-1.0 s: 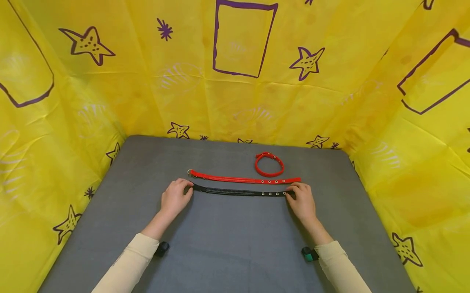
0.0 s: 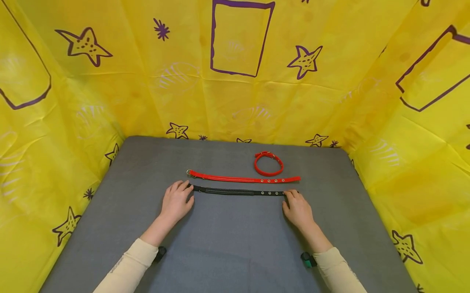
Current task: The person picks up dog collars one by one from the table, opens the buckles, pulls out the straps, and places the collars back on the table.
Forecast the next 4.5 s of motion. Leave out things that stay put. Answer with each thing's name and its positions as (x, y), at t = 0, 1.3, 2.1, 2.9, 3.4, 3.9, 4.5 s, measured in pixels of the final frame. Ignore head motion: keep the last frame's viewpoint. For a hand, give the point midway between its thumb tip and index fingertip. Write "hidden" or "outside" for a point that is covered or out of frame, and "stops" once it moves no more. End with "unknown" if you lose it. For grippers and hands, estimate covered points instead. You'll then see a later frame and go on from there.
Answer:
red dog collar: (269, 174) (269, 174) (269, 174) (269, 174) (268, 172) (264, 172) (257, 180)
left hand: (189, 193) (231, 185) (251, 169) (255, 164) (253, 162) (249, 165) (248, 172)
right hand: (283, 198) (278, 189) (278, 173) (279, 168) (278, 166) (275, 167) (264, 174)

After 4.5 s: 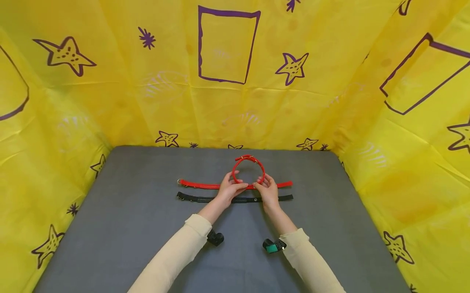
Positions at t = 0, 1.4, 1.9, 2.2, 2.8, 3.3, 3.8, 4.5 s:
red dog collar: (249, 186) (235, 211) (232, 215) (231, 218) (230, 221) stops
left hand: (240, 178) (224, 210) (220, 214) (217, 213) (212, 215) stops
right hand: (257, 179) (242, 209) (242, 210) (242, 213) (241, 217) stops

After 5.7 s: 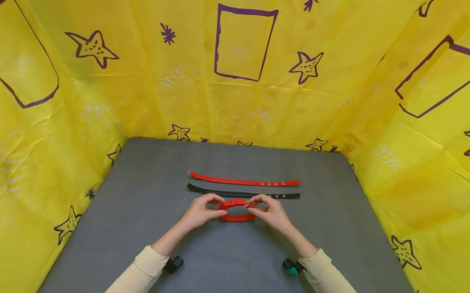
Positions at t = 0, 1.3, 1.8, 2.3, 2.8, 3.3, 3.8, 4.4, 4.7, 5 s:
left hand: (223, 209) (224, 211) (231, 211) stops
right hand: (247, 208) (241, 209) stops

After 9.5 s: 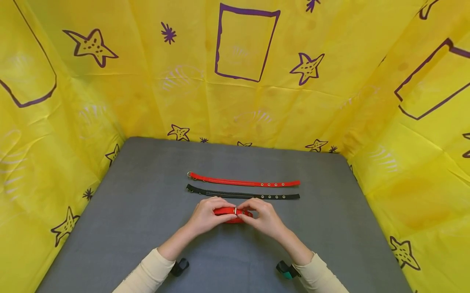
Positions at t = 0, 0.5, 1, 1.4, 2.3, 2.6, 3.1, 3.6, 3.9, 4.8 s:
left hand: (232, 214) (230, 213) (231, 214) (230, 213) (230, 213) (229, 212) (229, 213) (227, 213) (223, 211) (207, 205)
right hand: (235, 216) (237, 216) (233, 216) (236, 216) (234, 215) (237, 214) (234, 215) (236, 214) (242, 213) (265, 205)

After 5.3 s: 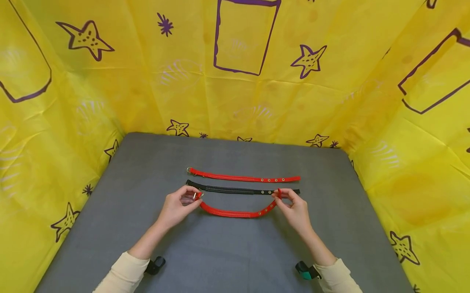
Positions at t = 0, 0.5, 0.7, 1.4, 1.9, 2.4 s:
red dog collar: (238, 215) (238, 208) (239, 207) (242, 206) (242, 206) hidden
right hand: (273, 197) (280, 196) (282, 196) (287, 199) (292, 204) unknown

